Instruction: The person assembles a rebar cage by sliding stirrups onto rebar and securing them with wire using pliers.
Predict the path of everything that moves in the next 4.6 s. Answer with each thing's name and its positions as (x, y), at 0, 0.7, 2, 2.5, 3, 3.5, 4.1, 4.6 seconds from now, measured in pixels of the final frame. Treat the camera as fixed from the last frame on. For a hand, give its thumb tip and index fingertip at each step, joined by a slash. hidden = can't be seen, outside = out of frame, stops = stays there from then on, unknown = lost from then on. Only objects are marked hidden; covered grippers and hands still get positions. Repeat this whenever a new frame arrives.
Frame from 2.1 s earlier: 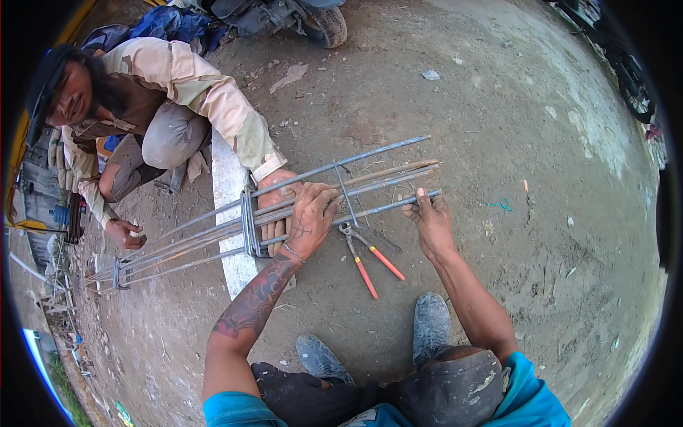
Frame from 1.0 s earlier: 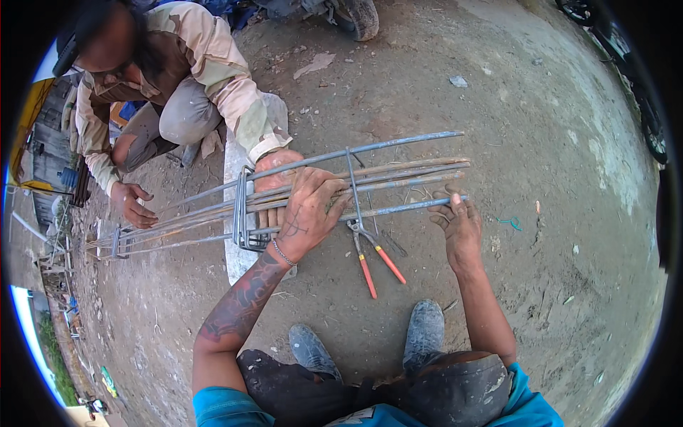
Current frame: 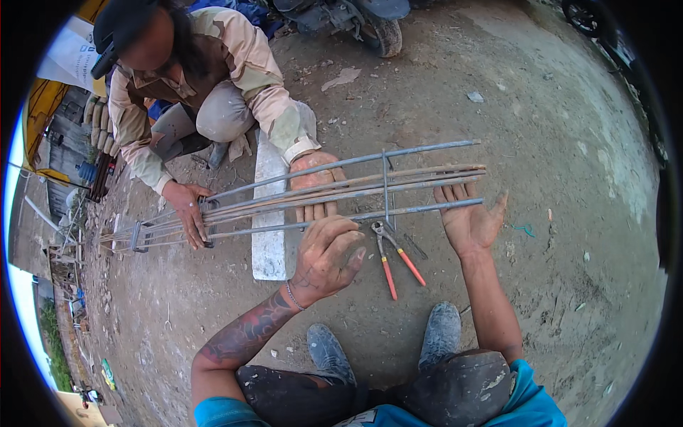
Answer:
rectangular steel stirrup: (386, 187) (386, 187) (386, 187) (386, 187) (383, 197) (342, 196) stops
bundle of long rebar rods: (292, 197) (311, 205) (312, 203) (302, 206) (306, 205) (296, 207) (296, 208) (289, 210)
left hand: (361, 251)/(358, 235) (384, 195)/(364, 199) (376, 216)/(379, 192) (378, 207)/(373, 190) (396, 235)/(381, 218) (369, 235)/(361, 207) (331, 243)/(327, 219) (341, 242)/(337, 224)
right hand: (503, 189)/(460, 169) (464, 189)/(458, 189) (469, 194)/(465, 200) (433, 240)/(434, 235) (448, 212)/(441, 214) (450, 212)/(443, 213) (445, 213)/(442, 213) (427, 219)/(419, 223)

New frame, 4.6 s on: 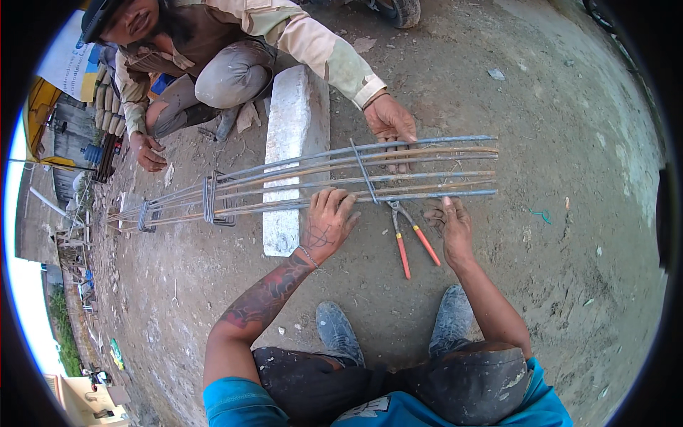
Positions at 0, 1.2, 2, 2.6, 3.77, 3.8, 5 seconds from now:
folded tie wire: (433, 224) (433, 224) (433, 224) (435, 229) (407, 260) (401, 267) (366, 271)
left hand: (355, 217)/(352, 198) (364, 215)/(362, 195) (365, 219)/(360, 191) (311, 249)/(304, 230) (381, 297)/(383, 308) (380, 304)/(382, 312) (378, 249)/(380, 244)
right hand: (447, 197)/(438, 201) (444, 197)/(436, 203) (427, 221)/(432, 213) (433, 212)/(432, 212) (411, 255)/(406, 261) (408, 262)/(404, 267) (364, 268)/(361, 272)

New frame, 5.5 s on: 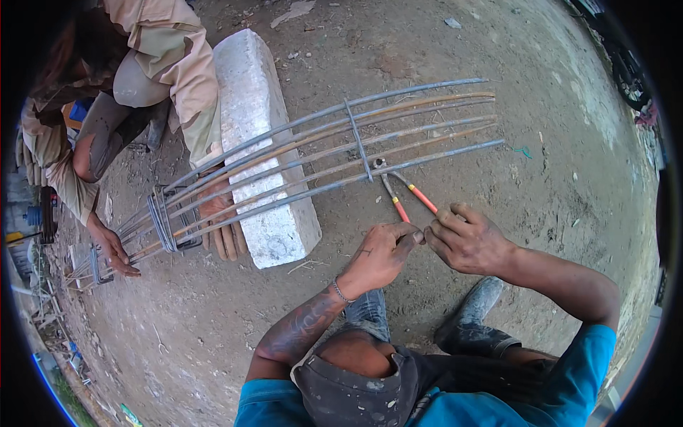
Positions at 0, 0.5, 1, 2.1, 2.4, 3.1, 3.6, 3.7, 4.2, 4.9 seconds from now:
folded tie wire: (424, 237) (436, 287) (429, 270) (402, 216) (386, 189) (377, 188) (370, 212) (368, 214) (365, 212) (347, 191)
rectangular steel stirrup: (357, 140) (357, 140) (357, 140) (357, 140) (358, 141) (328, 146) (330, 149) (328, 148) (332, 146) (333, 143)
left hand: (418, 235)/(417, 233) (420, 294)/(429, 287) (421, 271)/(421, 270) (375, 203)/(365, 185) (367, 186)/(360, 168) (368, 175)/(362, 170) (338, 195)/(332, 179) (342, 193)/(337, 176) (348, 186)/(338, 171) (341, 187)/(342, 180)
right hand: (442, 245)/(431, 230) (447, 292)/(443, 294) (447, 266)/(445, 260) (405, 207)/(402, 207) (392, 185)/(389, 183) (382, 180)/(379, 176) (370, 180)/(366, 181) (370, 180)/(365, 181) (359, 184)/(355, 185) (349, 189)/(352, 184)

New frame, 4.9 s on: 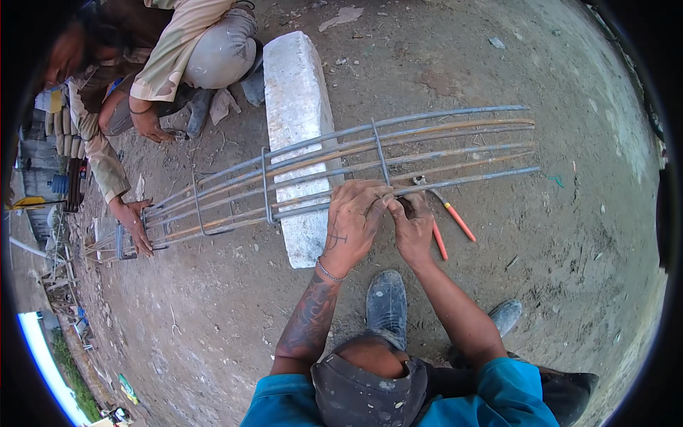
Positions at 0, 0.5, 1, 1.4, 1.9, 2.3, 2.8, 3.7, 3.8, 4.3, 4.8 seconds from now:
folded tie wire: (390, 203) (389, 206) (385, 207) (385, 206) (384, 208) (382, 207) (382, 206) (377, 198) (376, 196) (388, 197) (386, 195)
left hand: (386, 199)/(386, 192) (382, 221)/(386, 200) (389, 222)/(384, 221) (374, 191)/(381, 191) (368, 194)/(374, 193) (368, 198)/(370, 202) (371, 198)/(374, 194) (372, 194)/(363, 189) (367, 188)/(360, 184) (376, 189)/(373, 184) (376, 184)/(372, 178)
right hand: (391, 201)/(393, 196) (393, 200)/(391, 202) (388, 198)/(394, 203) (388, 199)/(393, 202) (388, 200)/(392, 199) (386, 201)/(391, 200) (388, 198)/(394, 196) (379, 197)/(391, 197) (378, 197)/(390, 196) (399, 202)/(397, 197) (391, 197)/(394, 192)

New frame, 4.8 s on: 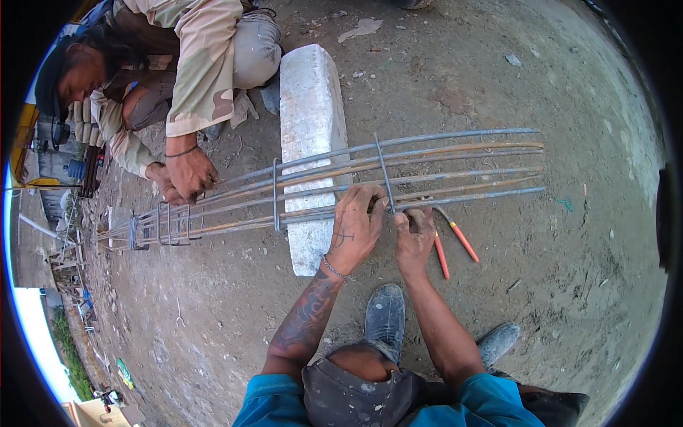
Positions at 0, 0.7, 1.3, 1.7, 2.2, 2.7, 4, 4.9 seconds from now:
red-handled pliers: (444, 227) (444, 227) (444, 227) (444, 227) (444, 227) (444, 227) (443, 232) (426, 295)
folded tie wire: (391, 211) (389, 216) (390, 217) (399, 245) (391, 248) (369, 224) (388, 236) (393, 234)
left hand: (381, 201)/(377, 195) (384, 216)/(382, 210) (385, 226)/(385, 205) (388, 224)/(387, 216) (391, 231)/(395, 213) (382, 219)/(383, 216) (385, 255)/(383, 231) (382, 248)/(389, 236)
right hand: (395, 214)/(399, 209) (393, 218)/(397, 217) (394, 216)/(394, 222) (398, 245)/(394, 235) (437, 206)/(420, 205) (403, 215)/(384, 222) (438, 243)/(463, 223) (421, 303)/(422, 298)

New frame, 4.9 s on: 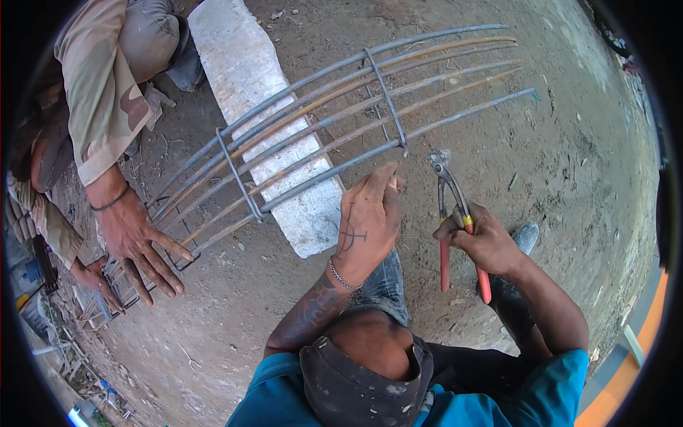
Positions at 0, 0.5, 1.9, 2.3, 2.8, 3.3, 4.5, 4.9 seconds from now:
red-handled pliers: (456, 219) (445, 227) (457, 212) (465, 172) (481, 198) (453, 217) (454, 219) (459, 204)
folded tie wire: (401, 162) (400, 160) (409, 148) (467, 113) (458, 133) (416, 186) (403, 147) (463, 130)
left hand: (394, 182)/(395, 166) (390, 184)/(395, 165) (466, 194)/(468, 182) (491, 180)/(484, 173) (488, 191)/(482, 182) (375, 287)/(380, 287) (459, 208)/(457, 203) (471, 212)/(466, 203)
right hand: (455, 230)/(451, 224) (453, 231)/(448, 232) (471, 264)/(472, 252) (516, 198)/(513, 182) (509, 236)/(514, 218) (457, 267)/(454, 269) (457, 250)/(469, 236) (474, 229)/(488, 212)

